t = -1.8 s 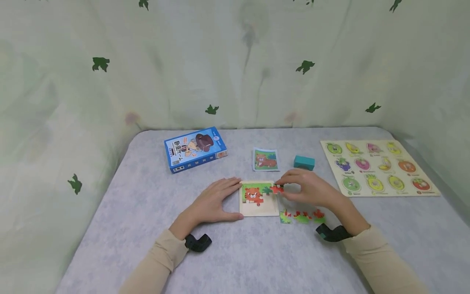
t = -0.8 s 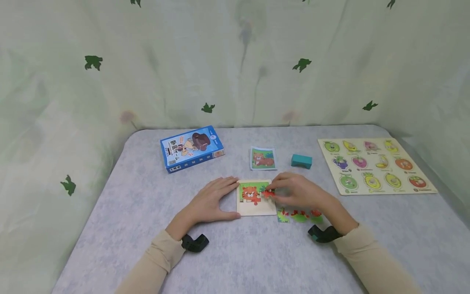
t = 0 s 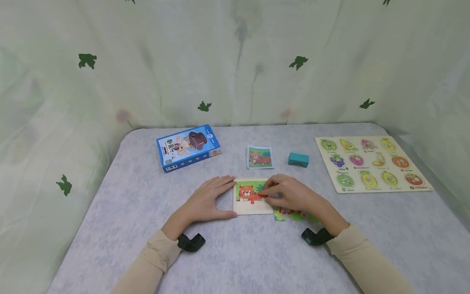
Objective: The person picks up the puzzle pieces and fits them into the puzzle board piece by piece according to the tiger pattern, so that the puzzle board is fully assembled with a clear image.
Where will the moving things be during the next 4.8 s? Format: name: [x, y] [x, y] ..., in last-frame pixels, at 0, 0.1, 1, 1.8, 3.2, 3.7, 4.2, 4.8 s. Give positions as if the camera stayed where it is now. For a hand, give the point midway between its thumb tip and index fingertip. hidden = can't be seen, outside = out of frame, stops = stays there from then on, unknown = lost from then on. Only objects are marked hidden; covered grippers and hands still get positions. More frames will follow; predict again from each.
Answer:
right hand: [256, 198] [255, 199] [256, 199] [271, 200] [272, 213] stops

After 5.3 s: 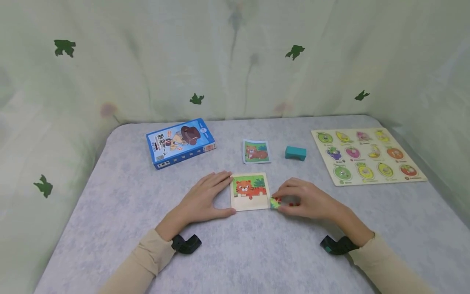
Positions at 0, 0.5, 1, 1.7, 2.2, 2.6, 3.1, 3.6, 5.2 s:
green corner puzzle piece with tiger paw: [275, 203] [270, 200] [266, 197] [257, 196] [253, 195] [247, 199] [243, 201] stops
right hand: [269, 205] [264, 201] [260, 199] [251, 197] [247, 197] [241, 199] [239, 205] stops

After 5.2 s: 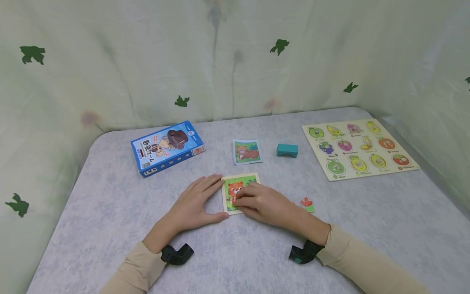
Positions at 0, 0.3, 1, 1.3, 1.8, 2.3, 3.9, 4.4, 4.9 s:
right hand: [230, 207] [229, 208] [237, 205] [244, 202] [256, 200] [264, 203] [281, 207] stops

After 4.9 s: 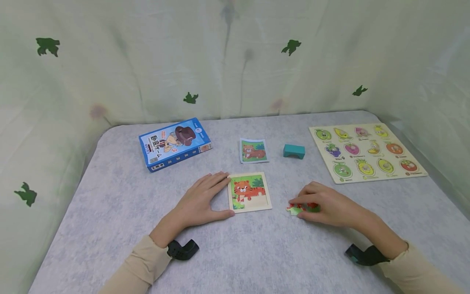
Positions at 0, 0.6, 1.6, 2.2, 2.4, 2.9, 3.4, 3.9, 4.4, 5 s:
green edge puzzle piece with tiger legs: [295, 209] [292, 206] [280, 200] [272, 198] [269, 198] [265, 198] [259, 200] [254, 201] [252, 202] [248, 203]
right hand: [287, 211] [285, 208] [273, 201] [265, 199] [262, 199] [257, 199] [251, 200] [246, 202] stops

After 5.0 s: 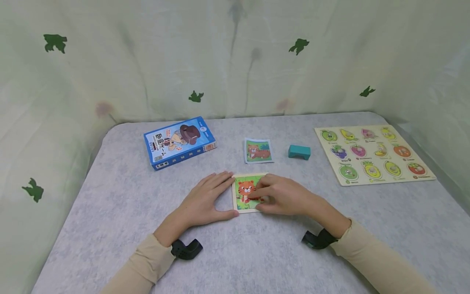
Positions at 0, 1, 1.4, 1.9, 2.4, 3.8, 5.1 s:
right hand: [246, 203] [246, 202] [246, 204] [246, 204] [246, 204] [266, 201] [297, 206]

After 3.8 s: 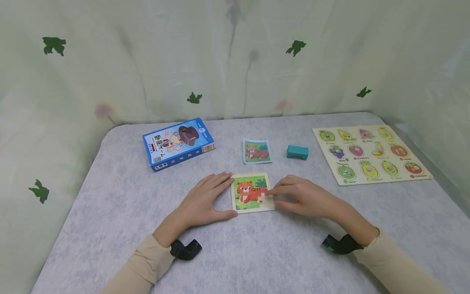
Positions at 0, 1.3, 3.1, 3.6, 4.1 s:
right hand: [264, 201] [296, 205] [307, 209] stops

